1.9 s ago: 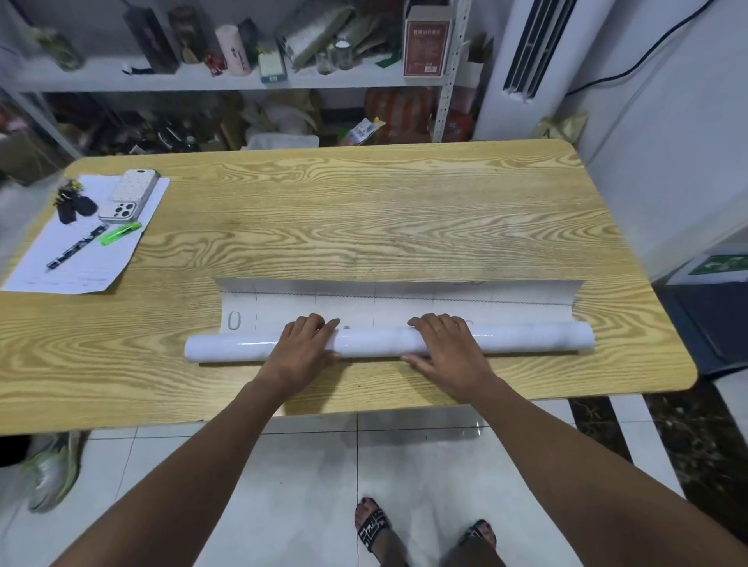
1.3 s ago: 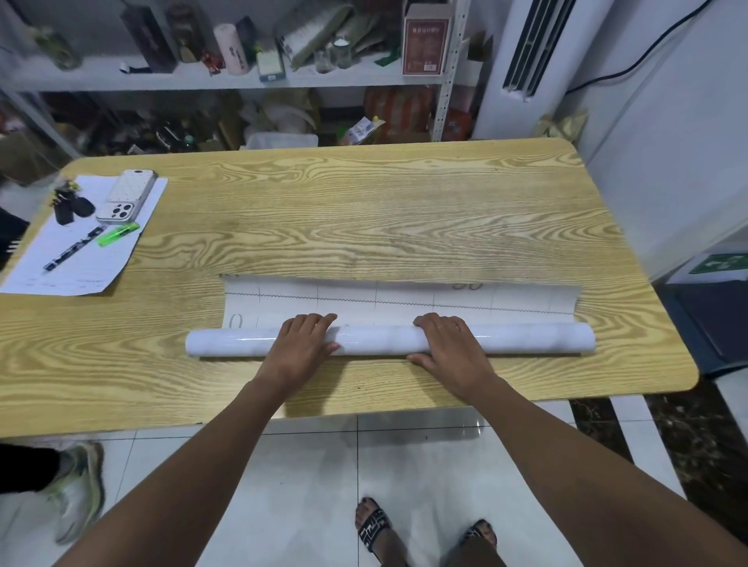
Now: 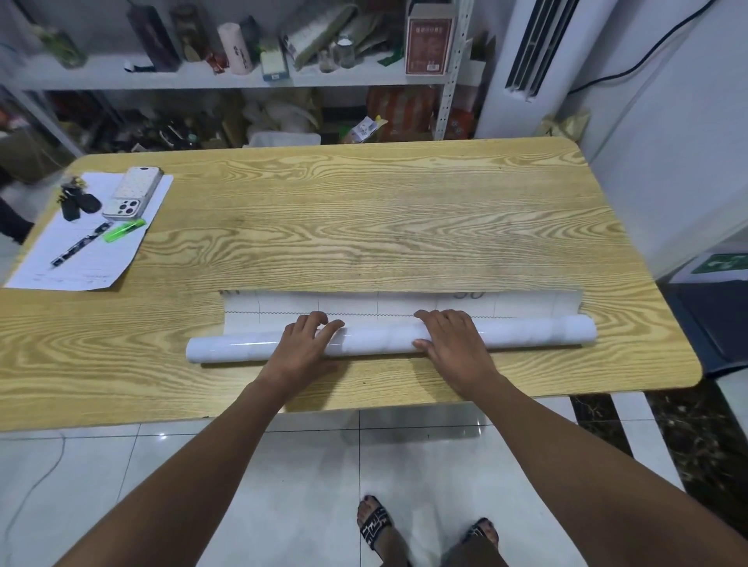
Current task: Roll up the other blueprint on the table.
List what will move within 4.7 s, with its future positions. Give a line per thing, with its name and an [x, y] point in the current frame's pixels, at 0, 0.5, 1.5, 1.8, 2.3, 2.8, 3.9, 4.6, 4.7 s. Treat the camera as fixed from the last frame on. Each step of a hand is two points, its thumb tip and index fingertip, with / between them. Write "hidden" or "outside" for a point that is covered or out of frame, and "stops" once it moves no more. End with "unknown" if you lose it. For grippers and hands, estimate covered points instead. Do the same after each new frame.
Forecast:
white rolled blueprint: [392, 337] [392, 336] [394, 333] [393, 330] [394, 326] [397, 323] [399, 319] [399, 305] [399, 303]
left hand: [333, 371]/[338, 325] [329, 363]/[333, 322] [341, 340]/[334, 319] [324, 353]/[338, 317] [336, 343]/[337, 313] [337, 326]/[335, 311] [329, 348]/[335, 304] [338, 312]/[333, 294] [336, 310]/[332, 291]
right hand: [417, 335]/[423, 318] [417, 337]/[421, 320] [414, 342]/[427, 320] [415, 333]/[425, 312] [412, 330]/[422, 310] [409, 334]/[422, 310] [418, 323]/[429, 307] [406, 313]/[417, 292] [406, 311]/[416, 289]

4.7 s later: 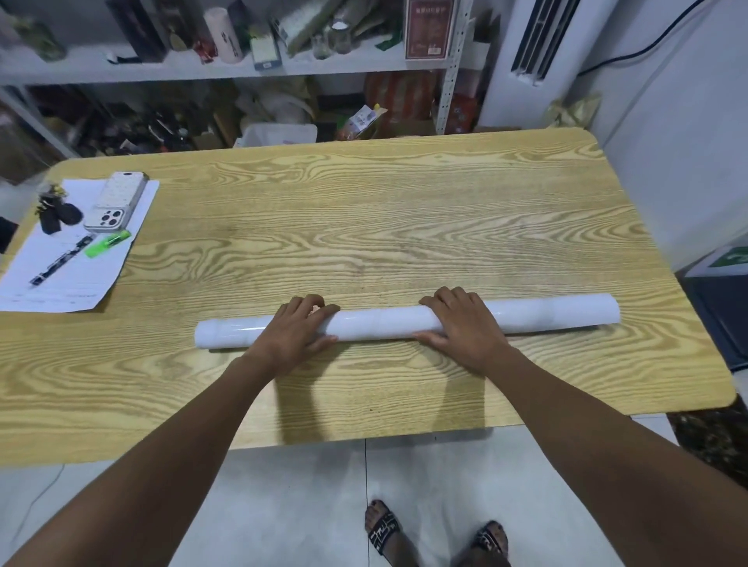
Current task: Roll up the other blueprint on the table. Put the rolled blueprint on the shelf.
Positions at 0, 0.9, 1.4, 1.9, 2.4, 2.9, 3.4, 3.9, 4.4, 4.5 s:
white rolled blueprint: [407, 321] [401, 310] [419, 214] outside hidden hidden hidden hidden outside outside
left hand: [339, 332]/[334, 307] [336, 327]/[337, 296] [323, 233]/[330, 194] outside unknown
right hand: [415, 331]/[424, 304] [413, 323]/[427, 302] [440, 232]/[452, 191] outside unknown

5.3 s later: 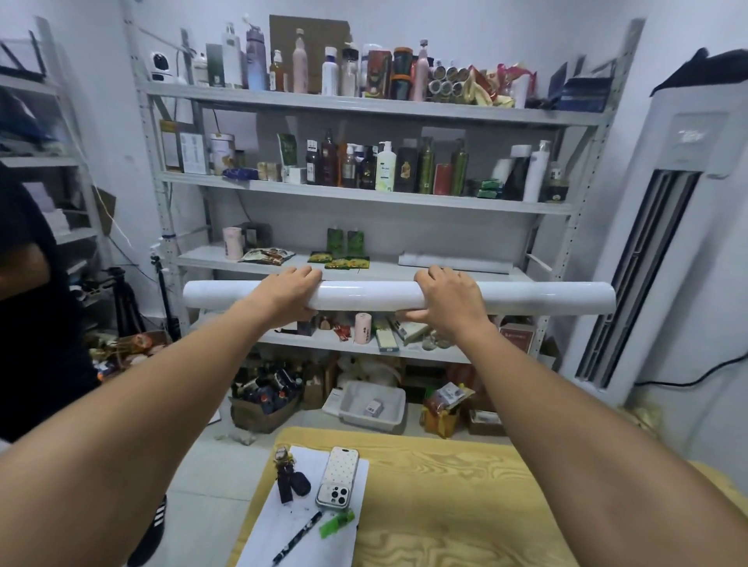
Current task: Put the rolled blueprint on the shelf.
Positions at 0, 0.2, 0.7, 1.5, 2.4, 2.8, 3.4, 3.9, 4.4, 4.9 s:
white rolled blueprint: [399, 296] [395, 292] [361, 273] [349, 287] [376, 259] [355, 248] [364, 245] [376, 231] [396, 240] [419, 234]
left hand: [314, 311]/[319, 282] [315, 307]/[320, 277] [294, 282]/[301, 259] [287, 290]/[296, 272] [331, 254]/[338, 242] [311, 244]/[319, 231] [326, 243]/[331, 231] [347, 229]/[352, 220] [370, 236]/[374, 228] [395, 230]/[399, 223]
right hand: [399, 310]/[422, 282] [396, 304]/[416, 280] [356, 283]/[379, 262] [341, 296]/[361, 279] [368, 266]/[389, 251] [351, 258]/[372, 242] [361, 254]/[378, 242] [374, 238]/[389, 229] [392, 243]/[406, 237] [415, 236]/[429, 231]

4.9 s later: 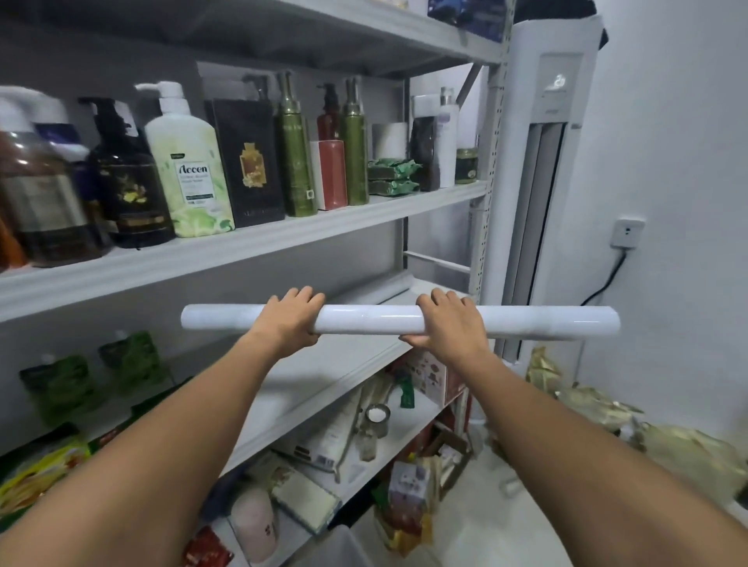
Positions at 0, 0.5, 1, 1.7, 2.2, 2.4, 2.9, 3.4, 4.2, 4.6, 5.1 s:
white rolled blueprint: [400, 320] [384, 295] [386, 296] [390, 310] [374, 316] [369, 313] [368, 312] [383, 318] [383, 313] [386, 316] [388, 317]
left hand: [317, 329]/[315, 308] [320, 306]/[319, 288] [336, 317]/[329, 300] [359, 346]/[349, 328] [356, 347]/[343, 328] [350, 335]/[339, 320] [348, 337]/[334, 320] [364, 343]/[347, 324] [367, 349]/[354, 322] [368, 350]/[350, 321] [373, 346]/[356, 320]
right hand: [400, 333]/[422, 306] [384, 303]/[399, 285] [396, 300]/[398, 282] [403, 312]/[396, 299] [392, 327]/[386, 311] [386, 326]/[379, 310] [375, 322]/[369, 304] [388, 328]/[376, 311] [390, 323]/[379, 299] [392, 320]/[381, 296] [398, 323]/[385, 299]

